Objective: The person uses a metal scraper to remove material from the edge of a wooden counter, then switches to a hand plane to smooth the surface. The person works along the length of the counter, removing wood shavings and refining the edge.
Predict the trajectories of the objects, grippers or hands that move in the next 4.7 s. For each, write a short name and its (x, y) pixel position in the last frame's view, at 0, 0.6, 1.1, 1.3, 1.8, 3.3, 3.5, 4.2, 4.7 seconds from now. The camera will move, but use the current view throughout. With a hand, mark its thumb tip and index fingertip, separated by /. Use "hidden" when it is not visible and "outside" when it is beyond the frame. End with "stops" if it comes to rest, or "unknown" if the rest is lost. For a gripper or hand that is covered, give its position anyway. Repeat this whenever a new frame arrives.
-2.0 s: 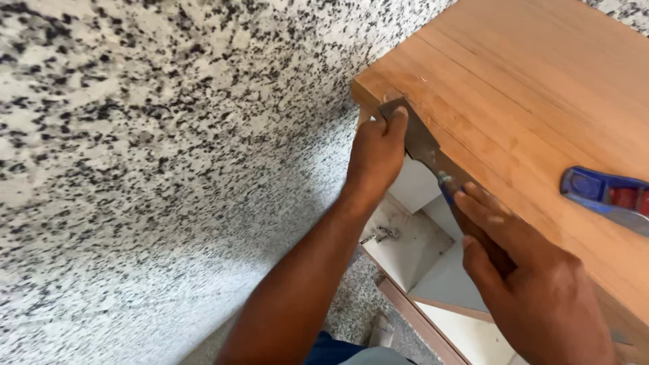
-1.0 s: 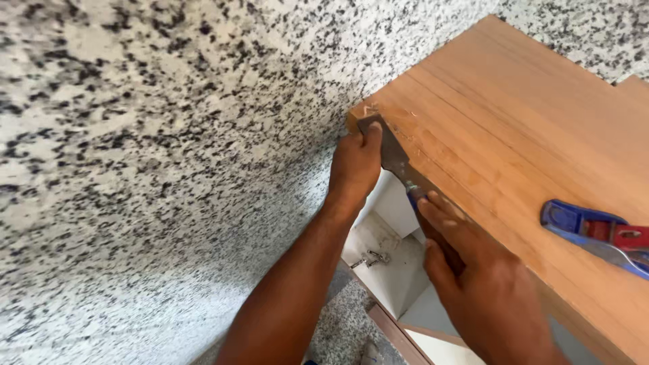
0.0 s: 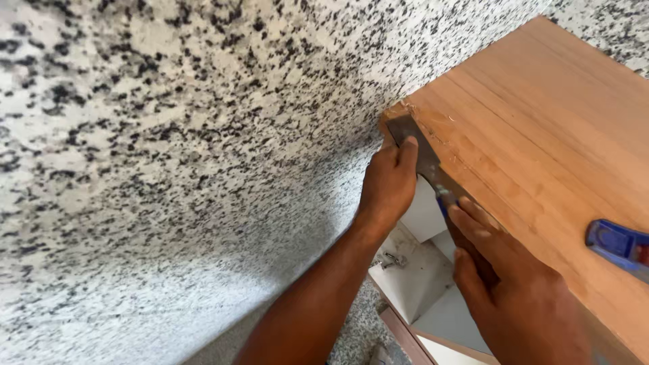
wood-handled metal chisel: (444, 198) (437, 188) (444, 186) (437, 184) (567, 208) (546, 118) stops
blue and red hand plane: (631, 250) (631, 250) (631, 250) (631, 250) (631, 250) outside (590, 316) (438, 167) (441, 163)
left hand: (413, 142)/(413, 178) (411, 123)/(412, 151) (409, 126)/(412, 156) (408, 120)/(407, 143) (402, 148)/(410, 104) (576, 289)/(599, 257) (581, 353)/(630, 268) (457, 188)/(446, 165) (430, 186)/(463, 139)
right hand: (460, 255)/(461, 212) (450, 243)/(450, 202) (460, 244)/(461, 203) (449, 237)/(451, 199) (583, 285)/(603, 243) outside (595, 333)/(595, 286) (416, 229)/(438, 202) (478, 177)/(479, 175)

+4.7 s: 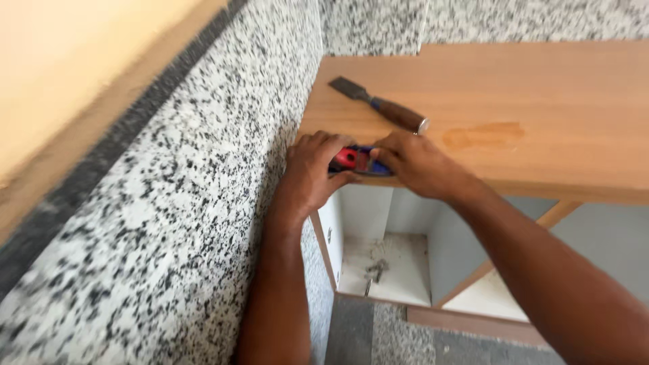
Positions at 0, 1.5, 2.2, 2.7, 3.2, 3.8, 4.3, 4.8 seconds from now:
blue and red hand plane: (353, 160) (423, 165) (473, 167) (426, 162) (459, 171) (513, 171) (362, 162) (579, 181)
left hand: (358, 180)/(351, 141) (410, 142)/(398, 150) (459, 145)/(443, 149) (410, 141)/(401, 146) (447, 147)/(432, 151) (491, 141)/(475, 146) (350, 138)/(341, 147) (560, 149)/(539, 152)
right hand: (377, 153)/(376, 153) (419, 189)/(425, 157) (466, 190)/(470, 153) (429, 187)/(433, 154) (456, 192)/(458, 162) (501, 195)/(505, 160) (373, 184)/(377, 155) (564, 205)/(571, 161)

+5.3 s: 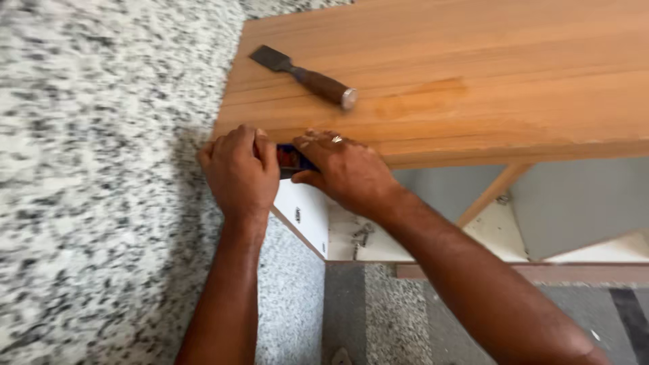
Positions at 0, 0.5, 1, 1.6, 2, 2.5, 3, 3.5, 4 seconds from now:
blue and red hand plane: (287, 160) (538, 146) (292, 155) (338, 153) (396, 145) (472, 122) (471, 123) (458, 126) (267, 157)
left hand: (270, 136)/(265, 145) (518, 113)/(496, 117) (276, 129)/(271, 140) (323, 131)/(312, 136) (387, 126)/(375, 127) (436, 131)/(394, 87) (347, 188)/(319, 148) (359, 199)/(341, 161) (256, 127)/(247, 137)
right hand: (307, 177)/(310, 140) (522, 167)/(531, 122) (309, 176)/(314, 139) (345, 177)/(347, 135) (414, 174)/(416, 142) (471, 150)/(501, 123) (463, 154)/(489, 111) (439, 159)/(475, 116) (249, 173)/(265, 124)

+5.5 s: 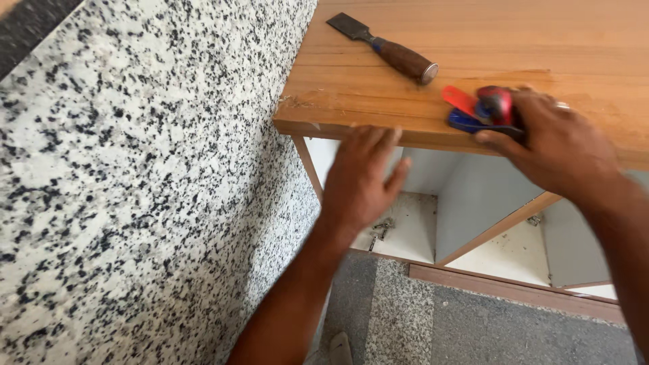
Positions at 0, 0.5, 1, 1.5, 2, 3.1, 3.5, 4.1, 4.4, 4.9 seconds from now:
blue and red hand plane: (489, 112) (319, 129) (475, 136) (376, 126) (595, 122) (424, 121) (322, 116) (534, 128) (537, 127) (393, 118)
left hand: (407, 156)/(392, 120) (320, 84)/(308, 96) (469, 92)/(453, 105) (374, 85)/(364, 98) (594, 125)/(566, 87) (377, 126)/(369, 96) (337, 93)/(331, 99) (458, 142)/(422, 84) (396, 166)/(376, 119) (432, 117)/(417, 86)
right hand: (472, 140)/(498, 100) (303, 133)/(326, 89) (441, 146)/(468, 120) (360, 138)/(382, 100) (570, 156)/(593, 129) (429, 148)/(453, 105) (330, 134)/(346, 100) (530, 153)/(549, 108) (522, 155)/(551, 106) (390, 142)/(400, 114)

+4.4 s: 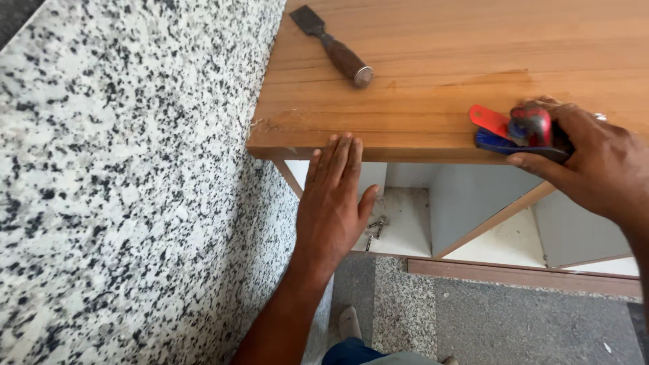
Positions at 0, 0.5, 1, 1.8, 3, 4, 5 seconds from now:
blue and red hand plane: (523, 132) (372, 138) (618, 143) outside outside outside outside
left hand: (381, 187)/(355, 139) (412, 139)/(393, 107) (621, 105)/(593, 106) outside outside outside outside
right hand: (510, 162)/(535, 108) (372, 162)/(380, 130) (572, 155)/(585, 110) outside outside outside outside

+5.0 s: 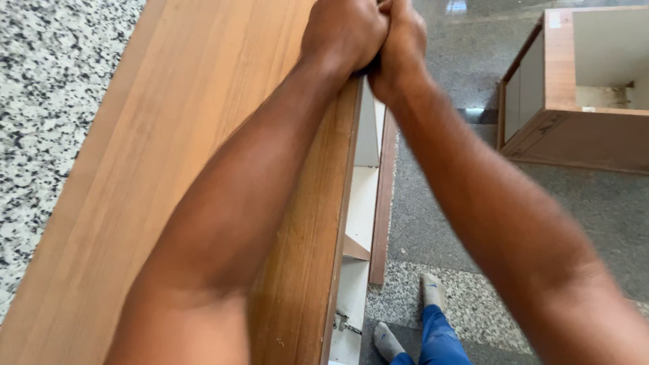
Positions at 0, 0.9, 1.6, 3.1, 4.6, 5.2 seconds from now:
blue and red hand plane: (373, 53) (367, 79) (343, 233) (274, 116) (331, 178) (334, 179)
left hand: (379, 16)/(377, 22) (369, 94)/(361, 83) (361, 250)/(356, 205) (276, 92)/(280, 68) (323, 165)/(325, 193) (323, 150)/(305, 208)
right hand: (389, 6)/(367, 12) (386, 65)/(363, 63) (362, 239)/(355, 180) (363, 237)/(327, 204) (326, 133)/(304, 221) (323, 177)/(290, 244)

